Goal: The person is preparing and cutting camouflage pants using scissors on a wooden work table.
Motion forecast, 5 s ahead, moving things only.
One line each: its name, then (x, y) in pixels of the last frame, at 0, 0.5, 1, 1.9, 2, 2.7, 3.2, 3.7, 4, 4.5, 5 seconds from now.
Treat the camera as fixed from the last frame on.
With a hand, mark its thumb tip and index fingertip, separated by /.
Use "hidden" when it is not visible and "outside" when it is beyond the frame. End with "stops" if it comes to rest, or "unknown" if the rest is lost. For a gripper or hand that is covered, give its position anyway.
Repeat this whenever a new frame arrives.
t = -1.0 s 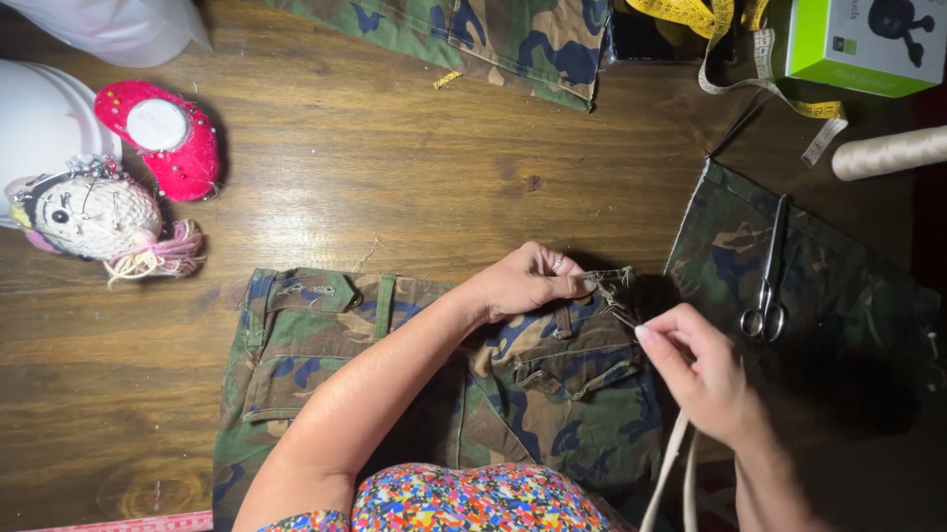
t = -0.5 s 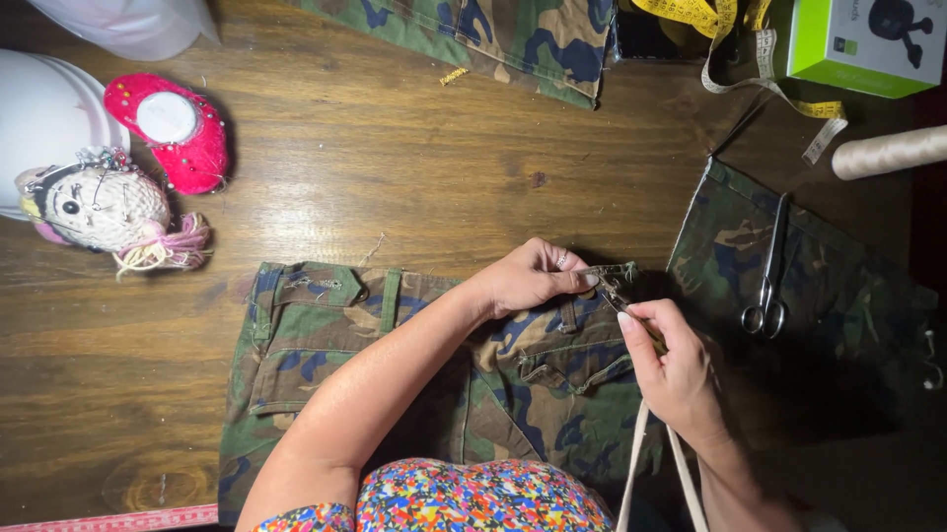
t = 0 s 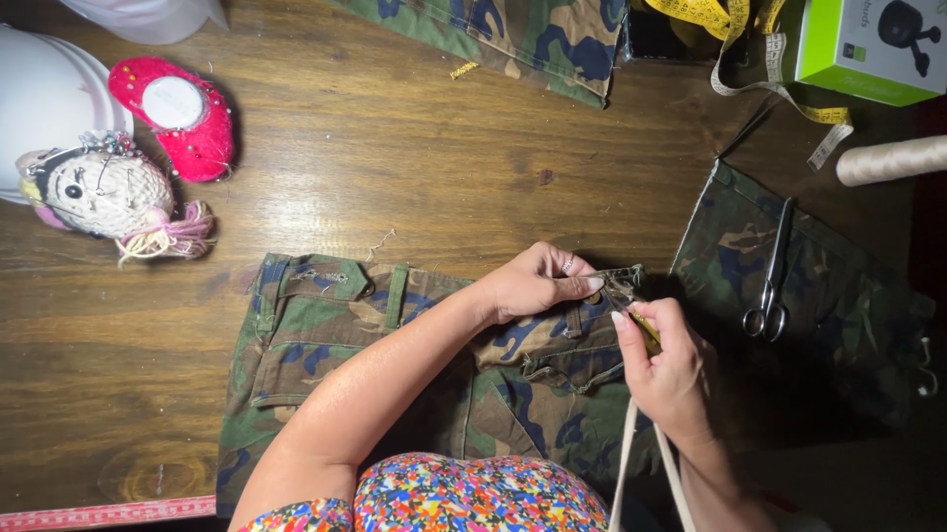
yellow thread snips with cream ribbon: (641, 324) (638, 307) (649, 326) (640, 319) (638, 319) (630, 313) (631, 305) (637, 321) (634, 315) (633, 314) (627, 310)
left hand: (602, 289)/(598, 302) (601, 298)/(601, 303) (604, 307)/(607, 298) stops
right hand: (621, 318)/(637, 313) (635, 303)/(629, 319) (627, 322)/(637, 318) (620, 313)/(624, 313) (623, 314)/(623, 320) (613, 310)/(619, 311) (623, 295)/(617, 329) (634, 324)/(628, 332) (624, 319)/(626, 330) (621, 313)/(621, 324) (627, 306)/(618, 334)

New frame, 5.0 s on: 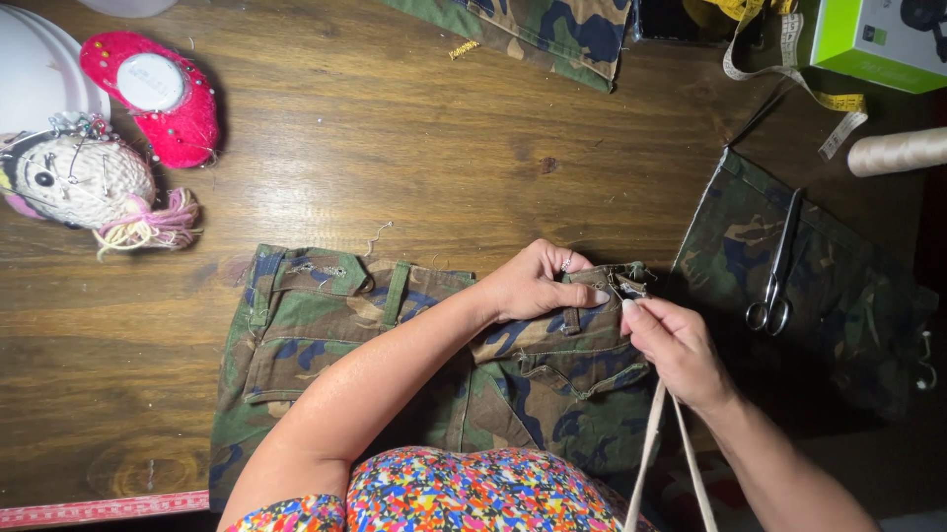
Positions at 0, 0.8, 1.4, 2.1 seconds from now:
yellow thread snips with cream ribbon: (630, 306) (643, 318) stops

